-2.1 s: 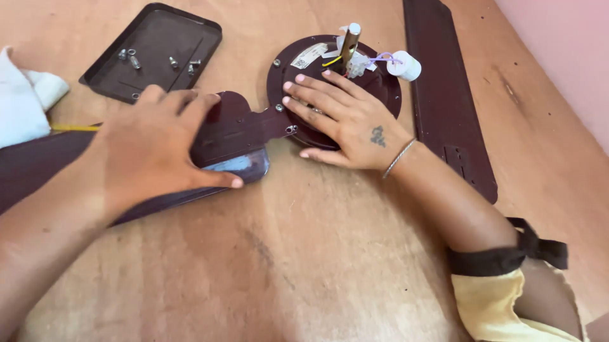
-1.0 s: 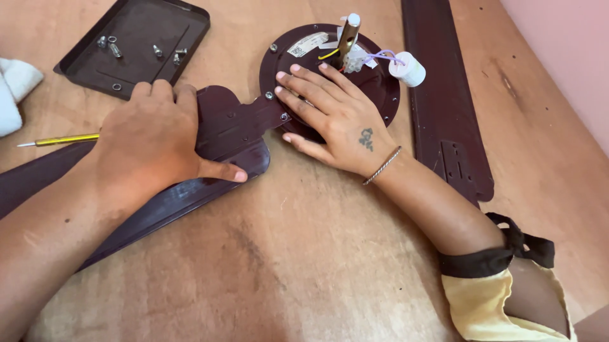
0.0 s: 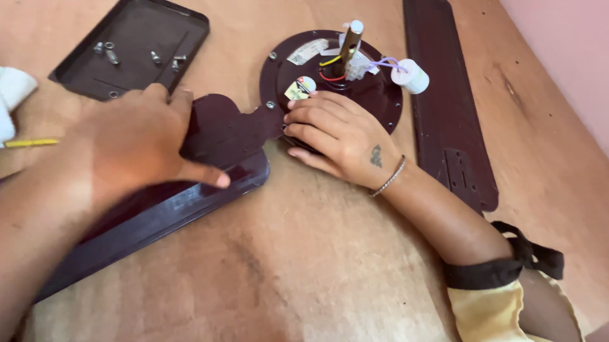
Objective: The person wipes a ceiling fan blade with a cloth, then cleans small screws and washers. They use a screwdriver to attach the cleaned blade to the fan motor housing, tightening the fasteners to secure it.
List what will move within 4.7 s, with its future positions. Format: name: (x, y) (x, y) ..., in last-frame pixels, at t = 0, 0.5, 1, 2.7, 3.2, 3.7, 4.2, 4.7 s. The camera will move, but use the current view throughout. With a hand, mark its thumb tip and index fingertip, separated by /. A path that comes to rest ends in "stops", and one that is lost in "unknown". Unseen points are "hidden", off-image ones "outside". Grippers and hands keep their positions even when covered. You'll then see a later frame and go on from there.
maroon fan blade: (128, 199) (114, 201) stops
yellow screwdriver: (50, 142) outside (32, 120) (78, 85) (234, 42) (226, 74) (235, 55) (252, 70)
left hand: (218, 177)/(171, 100) (95, 26)/(91, 25) (91, 40)/(91, 35) (168, 52)/(173, 38) (239, 52)/(254, 41) (230, 29)/(224, 27) (213, 29)/(200, 22) (238, 42)/(242, 23)
right hand: (289, 150)/(287, 129) (242, 129)/(256, 115) (132, 41)/(122, 37) (279, 126)/(280, 119) (281, 129)/(280, 120) (280, 132)/(274, 117) (277, 130)/(289, 94) (273, 131)/(285, 99)

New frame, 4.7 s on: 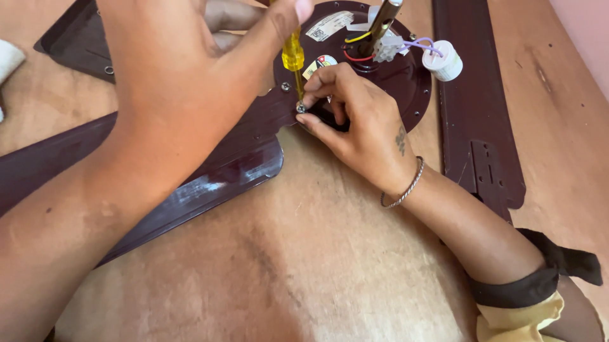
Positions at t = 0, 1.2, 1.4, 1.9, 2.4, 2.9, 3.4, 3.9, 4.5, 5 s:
yellow screwdriver: (291, 48) (289, 63) (285, 56) (285, 50) (274, 38) (273, 41) (281, 46) (246, 43) (256, 61) (302, 50)
small silver screw: (301, 108) (296, 112) (290, 115) (301, 107) (308, 98) (304, 109) (302, 111) (299, 109) stops
left hand: (277, 11)/outside (281, 30)/(284, 14) (290, 34)/(283, 20) (295, 34)/(278, 16) (222, 7)/(214, 8) (224, 13)/(216, 16) (238, 5)/(229, 11) (231, 7)/(205, 14) (252, 46)/(213, 20) (301, 36)/(287, 26)
right hand: (300, 119)/(317, 83) (305, 112)/(299, 90) (302, 117)/(296, 102) (307, 112)/(303, 94) (310, 107)/(306, 87) (303, 112)/(306, 97) (303, 115)/(304, 101) (305, 117)/(307, 86) (301, 113)/(320, 90) (300, 115)/(308, 93)

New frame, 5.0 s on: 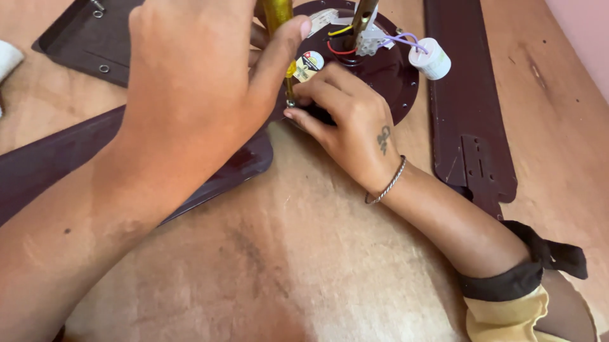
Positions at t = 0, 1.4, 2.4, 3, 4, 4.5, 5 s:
yellow screwdriver: (285, 48) (287, 52) (297, 50) (293, 51) (301, 52) (294, 57) hidden
small silver screw: (290, 104) (295, 105) (292, 104) (297, 104) (300, 100) stops
left hand: (284, 34)/(269, 24) (261, 36)/(266, 16) (285, 55)/(271, 30) (260, 44)/(259, 27) (276, 53)/(270, 27) (264, 56)/(252, 29) (235, 47)/(246, 43)
right hand: (289, 113)/(296, 91) (291, 116)/(301, 94) (296, 110)/(302, 95) (302, 112)/(302, 94) (297, 112)/(309, 94) (297, 114)/(313, 100) (308, 89)/(318, 86)

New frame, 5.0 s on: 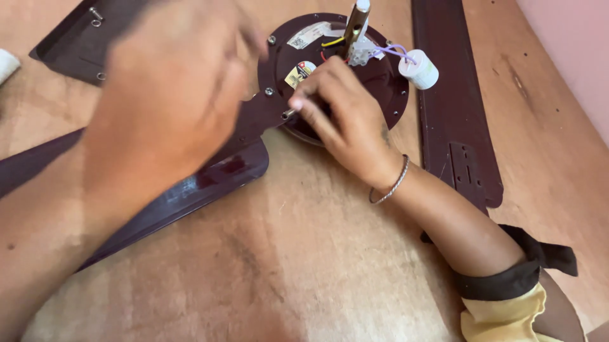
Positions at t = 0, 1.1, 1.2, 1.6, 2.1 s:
yellow screwdriver: hidden (187, 149) (186, 140) (192, 126) (196, 130)
small silver screw: (289, 112) (303, 94) (300, 95) (279, 108) (278, 115)
left hand: (224, 64)/(234, 60) (229, 62)/(227, 31) (209, 53)/(206, 21) (190, 70)/(197, 40) (185, 66)/(196, 37)
right hand: (294, 102)/(304, 98) (299, 102)/(300, 84) (298, 103)/(295, 85) (287, 108)/(276, 90) (288, 116)/(272, 103)

